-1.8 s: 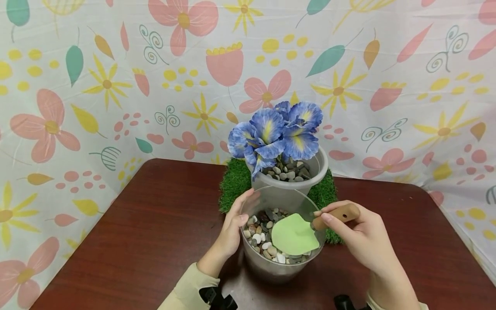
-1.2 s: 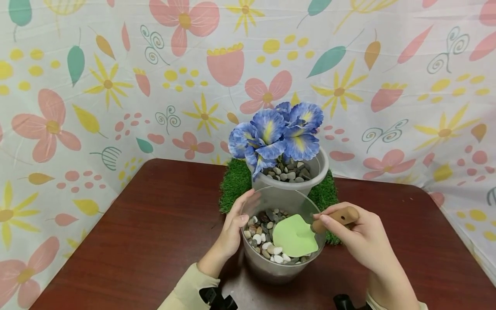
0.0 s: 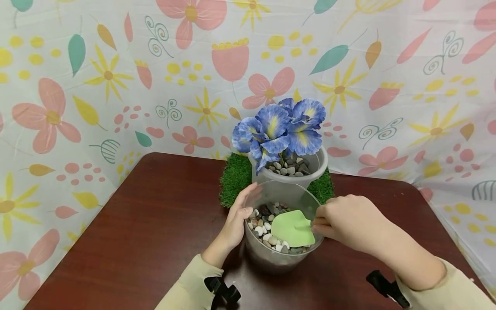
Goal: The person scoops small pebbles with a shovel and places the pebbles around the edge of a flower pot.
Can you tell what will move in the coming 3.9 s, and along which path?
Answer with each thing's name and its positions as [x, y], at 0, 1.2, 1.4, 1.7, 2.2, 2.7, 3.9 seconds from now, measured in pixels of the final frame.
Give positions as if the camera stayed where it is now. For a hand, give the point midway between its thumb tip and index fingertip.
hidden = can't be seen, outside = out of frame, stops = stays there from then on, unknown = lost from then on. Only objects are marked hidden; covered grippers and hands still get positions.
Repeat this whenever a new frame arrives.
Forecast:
green hand shovel with wooden handle: [303, 226] [295, 232] [294, 231] [295, 232] [297, 231] [299, 220] [306, 198]
scoop of tan and white pebbles: hidden [268, 241] [268, 240] [267, 241] [268, 234] [272, 218] [280, 191]
right hand: [326, 230] [316, 233] [317, 231] [320, 233] [323, 228] [326, 221] [332, 204]

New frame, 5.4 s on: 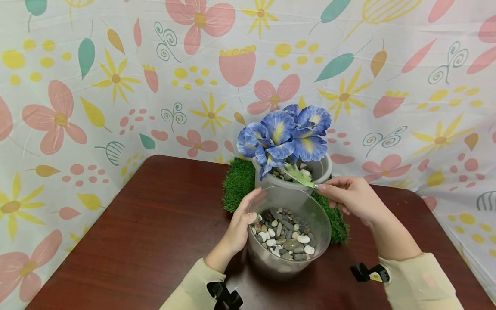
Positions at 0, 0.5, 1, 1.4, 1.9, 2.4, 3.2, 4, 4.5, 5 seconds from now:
green hand shovel with wooden handle: [308, 183] [310, 179] [310, 181] [313, 182] [316, 188] [315, 197] [298, 222] [292, 225] [294, 223] [291, 232]
right hand: [328, 189] [329, 188] [329, 190] [332, 193] [338, 202] [347, 207] [327, 231] [316, 234] [317, 232] [317, 239]

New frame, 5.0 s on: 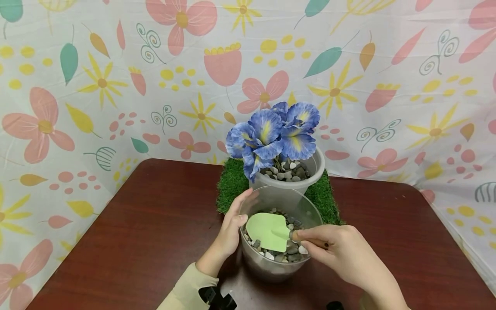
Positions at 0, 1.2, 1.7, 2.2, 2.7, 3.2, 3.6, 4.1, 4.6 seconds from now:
green hand shovel with wooden handle: [281, 233] [280, 236] [285, 222] [284, 233] [278, 239] [280, 241] [282, 242] [286, 237] [291, 232]
right hand: [307, 240] [305, 241] [308, 231] [307, 238] [301, 241] [307, 241] [311, 239] [318, 229] [325, 225]

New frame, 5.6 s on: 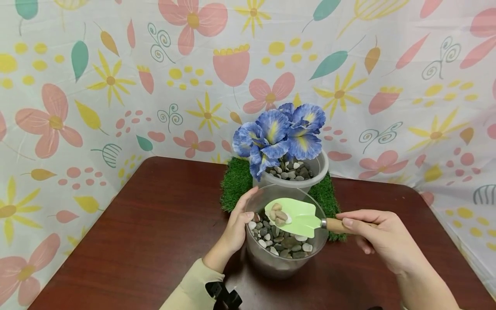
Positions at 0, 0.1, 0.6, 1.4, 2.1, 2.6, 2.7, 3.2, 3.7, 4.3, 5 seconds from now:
green hand shovel with wooden handle: [312, 221] [313, 220] [317, 211] [322, 198] [323, 189] [325, 185] [326, 184] [326, 181] [326, 180] [327, 175] [327, 172]
scoop of tan and white pebbles: [279, 214] [280, 212] [286, 202] [293, 187] [296, 178] [297, 174] [297, 173] [298, 173] [299, 171] [297, 171] hidden
right hand: [350, 220] [351, 219] [355, 212] [358, 201] [356, 193] [357, 188] [358, 187] [356, 184] stops

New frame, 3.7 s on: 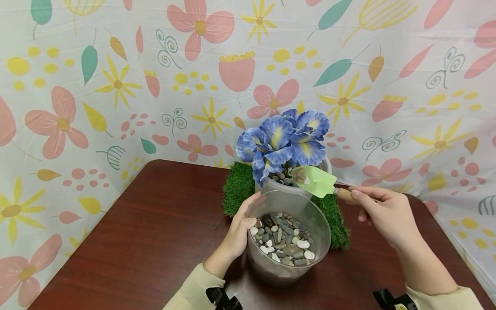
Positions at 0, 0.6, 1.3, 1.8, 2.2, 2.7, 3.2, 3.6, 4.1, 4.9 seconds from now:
green hand shovel with wooden handle: [329, 186] [331, 182] [331, 178] [332, 181] [332, 184] [333, 189] [321, 199] [307, 214] [307, 213] [290, 229]
right hand: [359, 190] [359, 189] [357, 189] [357, 194] [356, 200] [362, 204] [356, 214] [338, 225] [334, 226] [313, 239]

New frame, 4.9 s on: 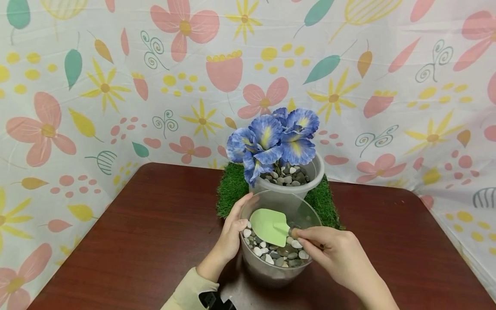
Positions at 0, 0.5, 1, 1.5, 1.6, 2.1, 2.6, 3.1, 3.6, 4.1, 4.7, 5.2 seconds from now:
green hand shovel with wooden handle: [281, 230] [280, 237] [279, 236] [287, 245] [287, 244] [279, 241] [281, 245] [286, 243] [290, 242] [291, 240] [290, 236] [292, 229]
scoop of white and gray pebbles: hidden hidden hidden hidden hidden hidden [257, 251] [258, 252] [259, 249] [259, 248] [258, 241] [259, 229]
right hand: [305, 239] [305, 242] [304, 242] [318, 244] [316, 245] [303, 246] [309, 247] [316, 242] [324, 237] [324, 234] [324, 230] [327, 224]

